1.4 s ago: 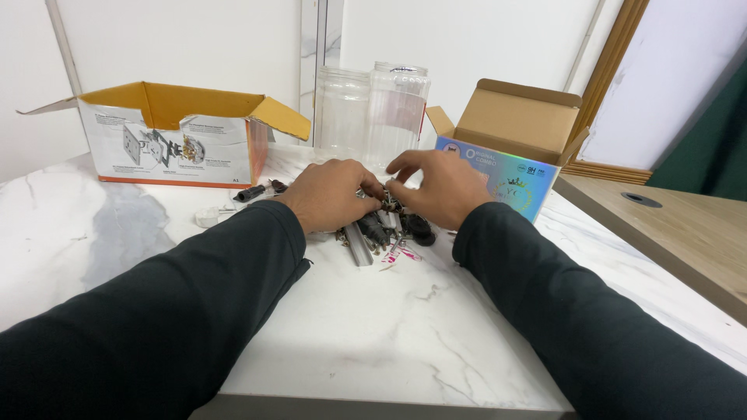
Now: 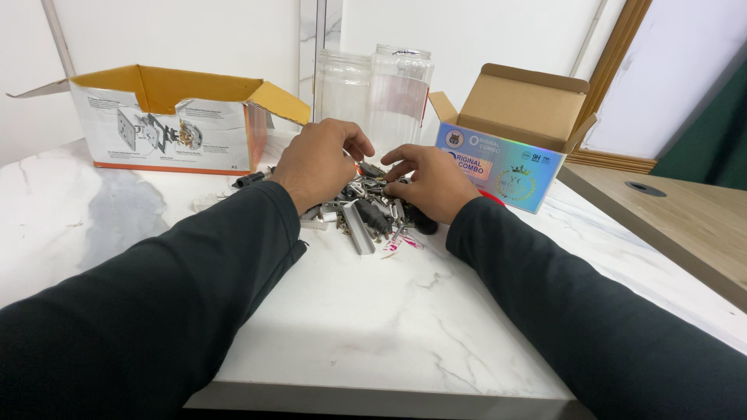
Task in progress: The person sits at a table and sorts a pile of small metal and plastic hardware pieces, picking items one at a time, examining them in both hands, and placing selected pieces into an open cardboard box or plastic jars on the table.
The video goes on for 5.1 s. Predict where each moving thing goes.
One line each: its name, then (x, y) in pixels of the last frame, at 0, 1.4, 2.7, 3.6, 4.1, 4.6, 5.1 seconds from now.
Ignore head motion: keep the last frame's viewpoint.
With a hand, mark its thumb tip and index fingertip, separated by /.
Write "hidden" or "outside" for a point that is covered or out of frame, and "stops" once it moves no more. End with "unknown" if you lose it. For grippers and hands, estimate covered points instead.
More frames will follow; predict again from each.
left hand: (349, 168)/(365, 159) (365, 144)/(365, 135) (391, 192)/(379, 184) (379, 195)/(376, 187) (379, 194)/(377, 185) (392, 182)/(383, 160) (397, 175)/(392, 156)
right hand: (391, 191)/(385, 165) (397, 147)/(389, 142) (459, 140)/(473, 122) (404, 188)/(391, 167) (396, 185)/(385, 171) (405, 147)/(399, 126) (411, 138)/(402, 110)

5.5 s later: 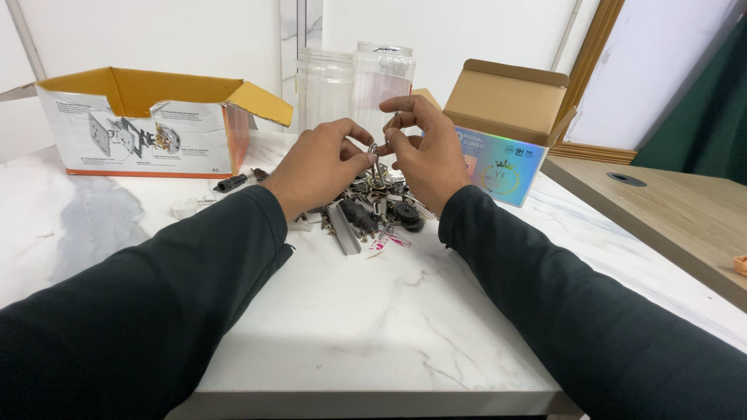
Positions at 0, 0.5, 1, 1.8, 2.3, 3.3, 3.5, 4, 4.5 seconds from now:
metal screw hook: (390, 125) (386, 138) (380, 160) (379, 157) (374, 150) (369, 150) (365, 160) (403, 120) (494, 112)
metal screw hook: (375, 157) (369, 156) (366, 154) (366, 166) (367, 161) (365, 144) (365, 141) (364, 150) (366, 151)
left hand: (371, 161)/(366, 146) (376, 172)/(368, 149) (354, 155)/(357, 139) (358, 177)/(357, 168) (363, 154)/(355, 157) (355, 131)/(355, 136) (356, 132)/(356, 135) (359, 140)/(356, 140) (364, 149)/(360, 149)
right hand: (388, 134)/(382, 110) (387, 140)/(383, 122) (386, 145)/(377, 127) (403, 144)/(398, 135) (391, 146)/(388, 140) (386, 148)/(391, 139) (371, 162)/(375, 146) (419, 120)/(420, 119) (511, 112)/(512, 110)

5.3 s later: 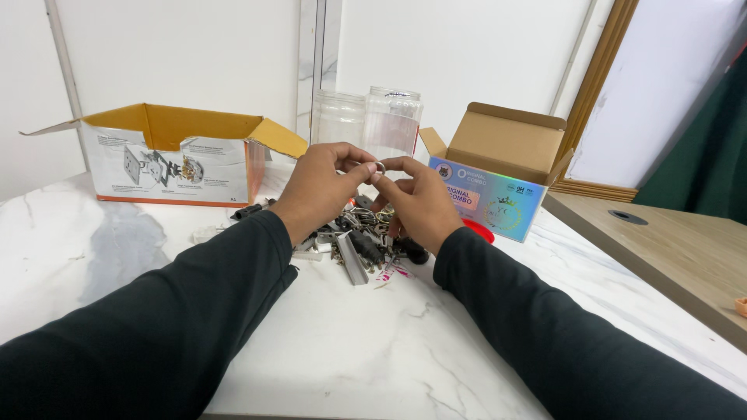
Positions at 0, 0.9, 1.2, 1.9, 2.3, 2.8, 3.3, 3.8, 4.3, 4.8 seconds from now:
metal screw hook: (378, 169) (490, 150) hidden hidden hidden hidden hidden hidden hidden hidden
thin metal bolt: hidden (343, 208) (344, 216) (333, 205) (330, 191) hidden hidden hidden hidden hidden
black plastic plug: hidden hidden hidden hidden hidden hidden hidden (359, 168) (358, 164) (265, 117)
left hand: (375, 170)/(374, 170) (353, 218)/(347, 206) (350, 230)/(347, 216) (342, 219)/(348, 210) (332, 202)/(343, 189) (343, 234)/(340, 220) (349, 206)/(347, 199) (350, 165)/(357, 158) (347, 145)/(358, 161) (271, 126)/(268, 114)
right hand: (374, 176)/(377, 173) (466, 185)/(485, 174) (466, 175)/(485, 153) (354, 234)/(360, 221) (369, 221)/(363, 213) (368, 220)/(373, 218) (367, 216)/(369, 209) (364, 189)/(368, 173) (374, 175)/(374, 176) (373, 194)/(373, 177)

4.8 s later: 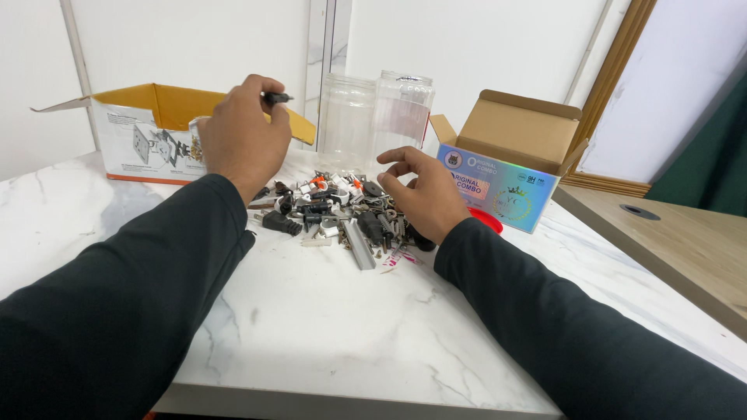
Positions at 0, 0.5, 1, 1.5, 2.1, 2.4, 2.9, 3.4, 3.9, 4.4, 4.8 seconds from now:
black ribbed cable connector: (371, 229) (371, 229) (371, 229) (371, 229) (373, 225) (363, 214) (348, 197) (331, 199) (332, 204) (330, 203) (320, 210)
short aluminium channel: (357, 245) (357, 245) (357, 245) (357, 245) (357, 245) (354, 240) (353, 236) (376, 258) (376, 251) stops
left hand: (282, 107)/(278, 95) (278, 124)/(252, 96) (340, 178)/(343, 172) (315, 189)/(324, 171) (382, 254)/(370, 207) (358, 223)/(366, 199) (335, 182)/(349, 161) (309, 195)/(332, 182) (320, 206)/(319, 193) (328, 210)/(324, 206) (331, 197)/(326, 196)
right hand: (383, 179)/(383, 163) (394, 190)/(395, 170) (376, 193)/(379, 172) (383, 200)/(379, 193) (380, 206)/(385, 190) (376, 246)/(379, 199) (397, 203)/(391, 191) (337, 250)/(352, 228) (367, 219)/(361, 209) (338, 233)/(340, 217) (336, 237)/(342, 231)

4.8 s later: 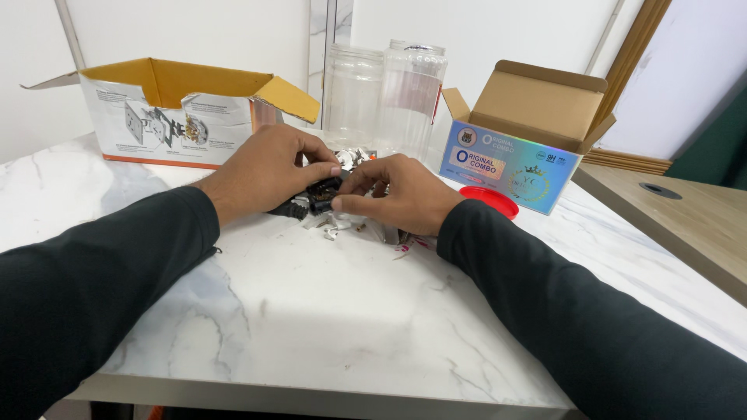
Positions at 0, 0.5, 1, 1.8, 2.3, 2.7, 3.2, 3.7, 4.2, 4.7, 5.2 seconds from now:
black ribbed cable connector: (326, 184) hidden hidden hidden (347, 172) (347, 172) (347, 172) (352, 171) (339, 124) (313, 95) (230, 48)
small silver metal bracket: hidden hidden (360, 173) (385, 134) (316, 89) (262, 34) hidden hidden hidden hidden hidden
left hand: (337, 171)/(332, 170) (338, 176)/(337, 172) (351, 190)/(349, 163) (386, 156)/(387, 125) (310, 89)/(324, 85) (295, 106)/(270, 38) (277, 105)/(251, 85) (342, 168)/(343, 151) (319, 123)/(324, 126) (295, 111)/(315, 111) (247, 86)/(241, 71)
right hand: (343, 212)/(350, 206) (349, 204)/(352, 197) (368, 173)/(372, 173) (396, 131)/(394, 126) (391, 135)/(387, 131) (386, 141)/(383, 136) (405, 143)/(404, 133) (390, 168)/(390, 155) (391, 169)/(391, 158) stops

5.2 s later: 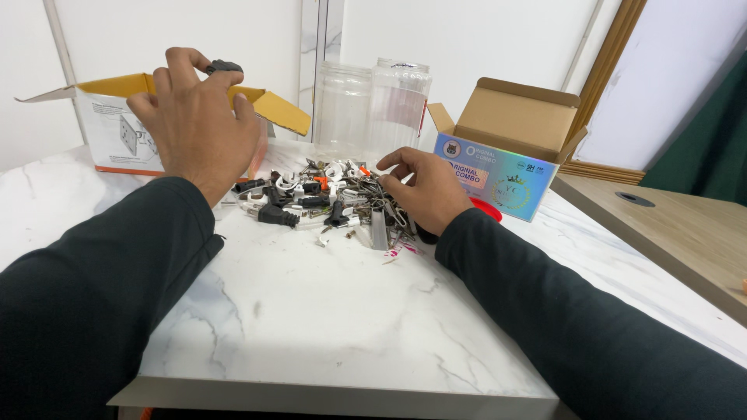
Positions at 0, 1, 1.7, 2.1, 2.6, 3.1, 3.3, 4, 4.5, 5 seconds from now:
short aluminium channel: (378, 230) (378, 230) (378, 230) (378, 230) (378, 230) (378, 230) (378, 230) (373, 246) (367, 234) (361, 226)
white cable clip: hidden (358, 207) (361, 208) (361, 205) (366, 190) hidden hidden hidden hidden hidden
metal screw hook: hidden hidden hidden hidden hidden hidden hidden hidden (404, 161) (385, 164)
left hand: (239, 103)/(232, 89) (351, 190)/(340, 179) (320, 195)/(330, 187) (320, 187)/(332, 191) (317, 179)/(328, 176) (321, 177)/(332, 174) (326, 184)/(335, 183) (394, 240)/(377, 174) (389, 221)/(375, 164) (369, 170)/(374, 159)
right hand: (384, 182)/(383, 170) (354, 220)/(362, 203) (362, 216)/(364, 206) (359, 215)/(363, 204) (367, 194)/(374, 189) (382, 163)/(379, 166) (386, 190)/(385, 178) (384, 207)/(378, 185) (404, 169)/(406, 155) (393, 159)/(397, 145)

